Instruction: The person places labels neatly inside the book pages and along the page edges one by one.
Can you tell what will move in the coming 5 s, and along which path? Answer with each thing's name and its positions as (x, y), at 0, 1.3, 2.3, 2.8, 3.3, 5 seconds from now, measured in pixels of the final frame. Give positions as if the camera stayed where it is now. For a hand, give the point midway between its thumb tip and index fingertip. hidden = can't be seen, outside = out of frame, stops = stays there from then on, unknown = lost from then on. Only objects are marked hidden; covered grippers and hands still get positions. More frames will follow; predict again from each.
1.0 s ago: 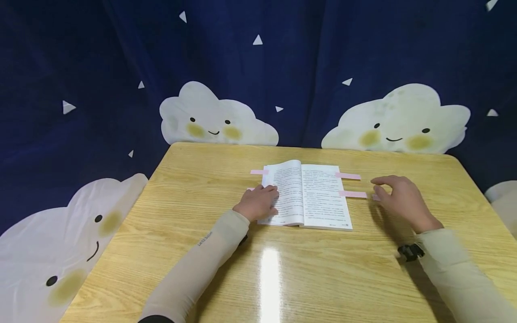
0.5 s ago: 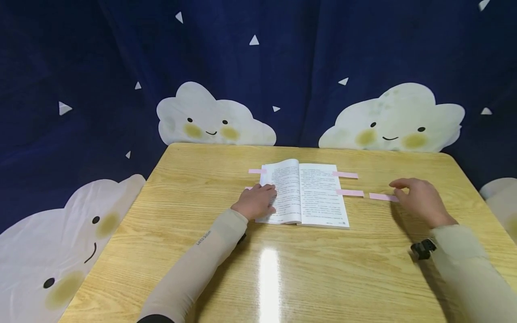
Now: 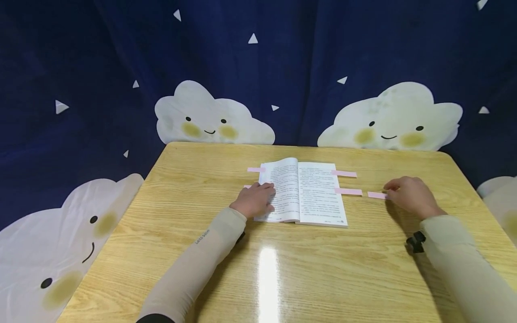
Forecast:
right hand: (387, 191) (386, 195) (388, 196) (380, 197) stops

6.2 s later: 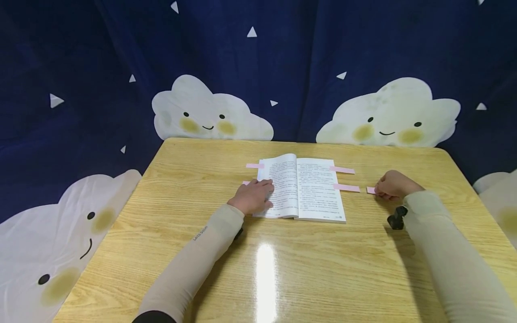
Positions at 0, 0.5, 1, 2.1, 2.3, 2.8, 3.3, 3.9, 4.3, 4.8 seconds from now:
pink sticky label: (372, 190) (372, 190) (373, 191) (372, 190) (372, 191) (372, 191) (356, 201) (345, 206) (343, 208) (342, 208)
right hand: (378, 193) (377, 194) (378, 193) (379, 194) (377, 194) (377, 194) (360, 201) (350, 206) stops

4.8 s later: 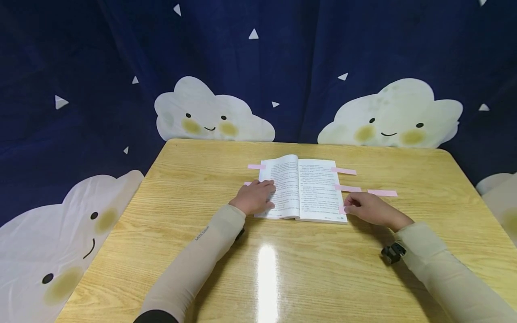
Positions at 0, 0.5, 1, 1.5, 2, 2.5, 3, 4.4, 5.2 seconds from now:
pink sticky label: (343, 209) (344, 209) (344, 209) (343, 210) hidden hidden hidden (357, 212) (357, 212)
left hand: (277, 198) (277, 197) (278, 197) (277, 199) (277, 199) (277, 198) (277, 198) (276, 194) (257, 214)
right hand: (348, 209) (348, 209) (348, 209) (346, 216) (348, 217) (345, 217) (346, 213) (294, 192) (292, 191)

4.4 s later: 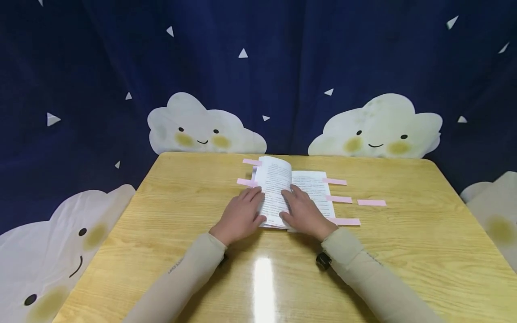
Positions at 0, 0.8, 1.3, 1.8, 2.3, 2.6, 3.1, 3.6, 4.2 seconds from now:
paperback book: (292, 196) (290, 196) (292, 196) (297, 195) (308, 191) (309, 192) (312, 201) (310, 201) (304, 198)
left hand: (267, 205) (248, 225) (256, 211) (271, 206) (310, 205) (315, 218) (305, 228) (305, 228) (294, 221)
right hand: (285, 202) (283, 201) (284, 201) (286, 200) (311, 187) (319, 193) (342, 207) (328, 217) (321, 220)

